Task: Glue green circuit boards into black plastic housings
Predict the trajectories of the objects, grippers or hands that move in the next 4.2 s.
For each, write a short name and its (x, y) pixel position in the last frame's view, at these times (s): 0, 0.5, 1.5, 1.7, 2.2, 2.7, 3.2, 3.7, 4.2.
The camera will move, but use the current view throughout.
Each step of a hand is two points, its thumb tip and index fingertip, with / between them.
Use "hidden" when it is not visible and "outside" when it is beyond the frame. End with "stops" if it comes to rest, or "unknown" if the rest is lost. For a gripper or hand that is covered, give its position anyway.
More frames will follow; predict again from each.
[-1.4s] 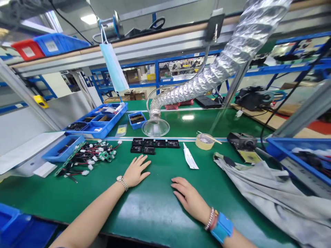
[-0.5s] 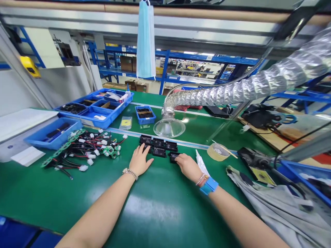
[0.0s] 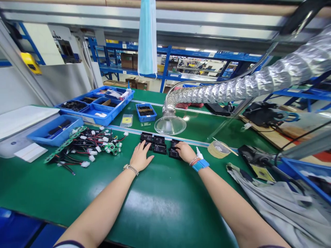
round green circuit board with wires: hidden hidden hidden hidden hidden hidden hidden (109, 120) (135, 153)
black plastic housing: (174, 153) (157, 172) (165, 208) (161, 208) (169, 206) (180, 208) (178, 212) (184, 215) (184, 215)
black plastic housing: (175, 144) (157, 160) (162, 186) (163, 187) (169, 187) (175, 186) stops
black plastic housing: (149, 146) (151, 146) (176, 174) stops
black plastic housing: (147, 137) (148, 137) (163, 160) (164, 159) (173, 161) stops
black plastic housing: (160, 149) (160, 149) (160, 149) (161, 148) (171, 150) stops
black plastic housing: (159, 140) (159, 140) (159, 140) (159, 140) (171, 142) stops
left hand: (152, 155)/(150, 144) (146, 141)/(149, 139) (162, 186)/(161, 178) (162, 160)/(162, 151) (175, 153)/(173, 149) (124, 138)/(124, 129) (124, 146)/(123, 141) (120, 125)/(116, 118) (135, 148)/(131, 137)
right hand: (177, 148)/(174, 148) (159, 164)/(155, 164) (178, 199)/(173, 190) (161, 227)/(156, 205) (165, 214)/(161, 197) (174, 209)/(169, 188) (175, 201)/(170, 186) (179, 196)/(173, 184) (195, 204)/(185, 186)

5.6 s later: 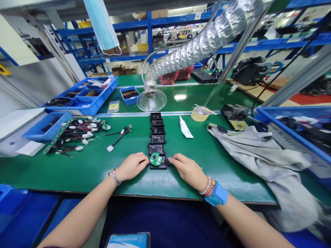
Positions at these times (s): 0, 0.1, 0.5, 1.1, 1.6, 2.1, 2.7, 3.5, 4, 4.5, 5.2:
white glue tube: (185, 128) (185, 128) (185, 128) (185, 128) (184, 128) (194, 125) (187, 153) (192, 158) (193, 158) (193, 161) (193, 164)
right hand: (175, 162)/(168, 160) (175, 161)/(169, 160) (175, 159)/(170, 160) (175, 161)/(174, 165) (183, 128)/(187, 128) (193, 128)/(193, 128) (192, 147)/(191, 157) (182, 151)/(181, 160) (183, 152)/(180, 157) (183, 156)/(181, 156) (180, 155)/(183, 166)

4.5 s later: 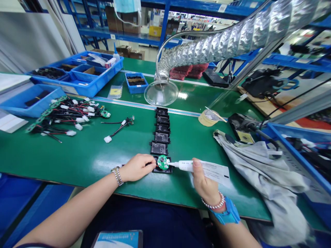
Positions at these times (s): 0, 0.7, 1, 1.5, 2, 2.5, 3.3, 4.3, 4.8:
white glue tube: (201, 169) (202, 173) (194, 169) (199, 166) (217, 123) (217, 115) (216, 118) stops
thin wooden stick: (216, 114) (216, 114) (216, 114) (216, 114) hidden hidden (218, 107) hidden hidden
right hand: (194, 163)/(187, 160) (192, 163)/(190, 173) (184, 159)/(181, 169) (188, 156)/(187, 169) (219, 120)/(214, 120) (215, 114)/(210, 116) (227, 111)/(227, 113) (237, 137)/(242, 138) unknown

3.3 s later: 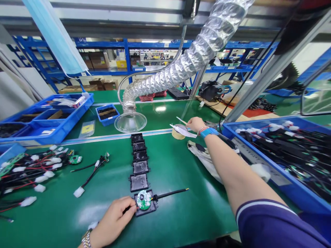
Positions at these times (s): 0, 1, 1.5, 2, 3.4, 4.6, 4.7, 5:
thin wooden stick: (183, 121) hidden hidden hidden (198, 139) stops
left hand: (137, 204)/(132, 214) (137, 205)/(131, 216) (137, 206)/(132, 216) (137, 205)/(132, 216) (135, 200)/(140, 199) (141, 222)/(143, 212) stops
right hand: (190, 123)/(191, 124) (206, 143)/(210, 142) unknown

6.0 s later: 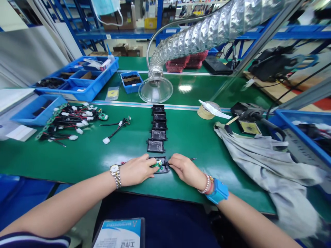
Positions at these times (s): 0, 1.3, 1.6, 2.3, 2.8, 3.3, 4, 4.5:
round green circuit board with wires: (159, 165) (156, 166) (156, 165) (156, 165) (156, 164) (154, 167) (157, 165) (158, 191)
black plastic housing: (160, 165) (157, 166) (158, 166) (158, 165) (157, 165) (157, 166) (158, 166) (158, 192)
left hand: (154, 175)/(156, 170) (149, 175)/(156, 167) (142, 162)/(144, 160) (147, 165)/(146, 166) (145, 166)/(144, 168) (145, 163)/(145, 166) (146, 173)/(150, 162) (154, 202)/(156, 186)
right hand: (171, 162)/(168, 166) (161, 172)/(157, 168) (162, 171)/(157, 169) (162, 171)/(157, 170) (158, 172)/(152, 163) (158, 171)/(153, 162) (162, 174)/(159, 161) (167, 196)/(162, 185)

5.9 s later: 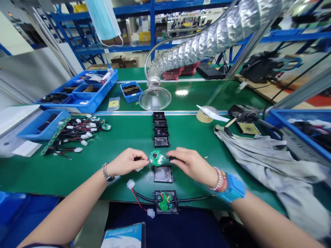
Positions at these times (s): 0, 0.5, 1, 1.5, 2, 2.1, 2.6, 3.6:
white glue tube: (213, 114) (213, 114) (213, 114) (236, 111) (206, 164) (203, 169) (200, 169) (195, 173)
round green circuit board with wires: (157, 158) (162, 168) (163, 164) stops
left hand: (149, 163)/(146, 166) (155, 168)/(151, 173) stops
right hand: (172, 159)/(166, 157) (172, 176)/(171, 166) (211, 116)/(206, 123) (241, 111)/(228, 121) (201, 155)/(200, 172) (193, 163)/(192, 172) (188, 165)/(186, 161) (185, 166)/(189, 178)

